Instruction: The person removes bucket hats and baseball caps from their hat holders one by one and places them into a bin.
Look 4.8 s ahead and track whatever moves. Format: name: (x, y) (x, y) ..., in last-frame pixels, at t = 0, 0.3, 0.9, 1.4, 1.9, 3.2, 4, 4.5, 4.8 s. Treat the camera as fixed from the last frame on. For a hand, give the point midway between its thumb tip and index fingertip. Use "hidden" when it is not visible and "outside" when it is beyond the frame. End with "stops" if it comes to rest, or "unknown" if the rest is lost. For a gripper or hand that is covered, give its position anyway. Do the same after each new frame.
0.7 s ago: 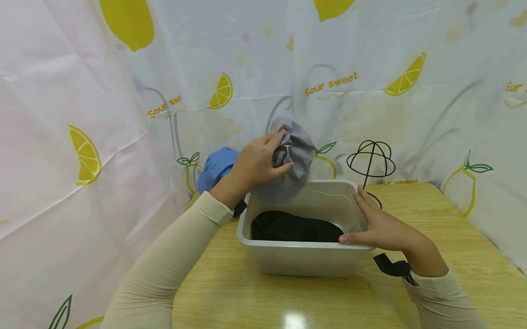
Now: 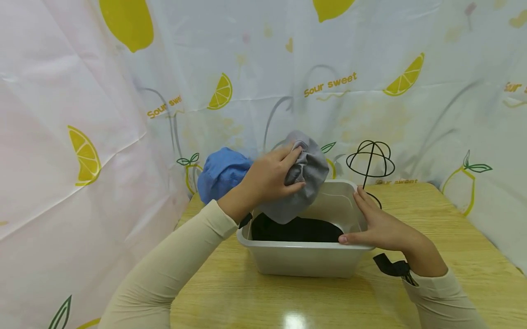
gray baseball cap: (301, 177) (307, 184) (313, 195) (314, 198) (318, 204) (317, 215) (317, 221) stops
left hand: (299, 166) (305, 173) (310, 184) (313, 188) (315, 194) (314, 207) (315, 214) (311, 211) (315, 215)

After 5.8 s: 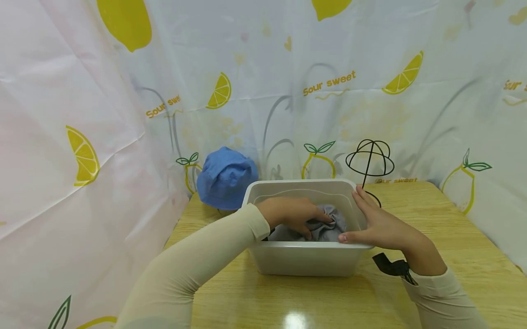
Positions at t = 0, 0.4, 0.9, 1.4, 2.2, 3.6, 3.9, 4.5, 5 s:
gray baseball cap: (321, 227) (324, 226) (323, 226) (324, 226) (325, 227) (305, 218) stops
left hand: (318, 233) (316, 237) (320, 233) (319, 236) (318, 237) (303, 214) (296, 200) unknown

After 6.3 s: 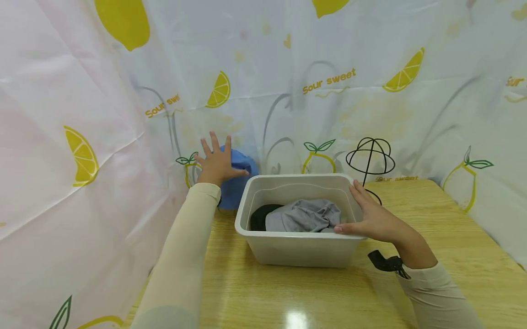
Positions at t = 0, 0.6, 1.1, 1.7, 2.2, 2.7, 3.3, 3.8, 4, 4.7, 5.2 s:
blue bucket hat: (233, 180) (234, 181) (235, 181) (237, 177) (237, 171) (238, 164) (237, 162) (240, 168) (241, 170) (246, 168) (245, 161)
left hand: (235, 154) (233, 161) (231, 163) (230, 159) (229, 157) (225, 151) (223, 145) (228, 143) (232, 145) (225, 145) (217, 136)

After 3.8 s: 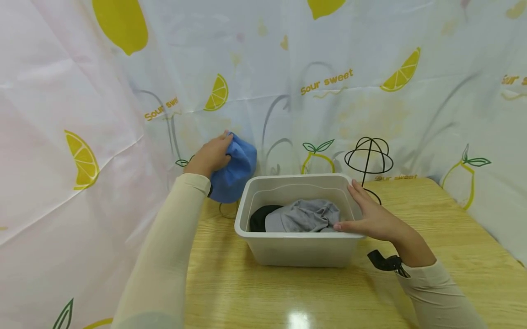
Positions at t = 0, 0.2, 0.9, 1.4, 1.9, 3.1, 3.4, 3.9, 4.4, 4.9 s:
blue bucket hat: (234, 168) (235, 170) (238, 169) (235, 162) (235, 155) (229, 139) (231, 137) (238, 139) (247, 139) (254, 143)
left hand: (227, 144) (231, 147) (224, 147) (216, 138) (213, 131) (204, 111) (208, 108) (217, 109) (225, 108) (236, 112)

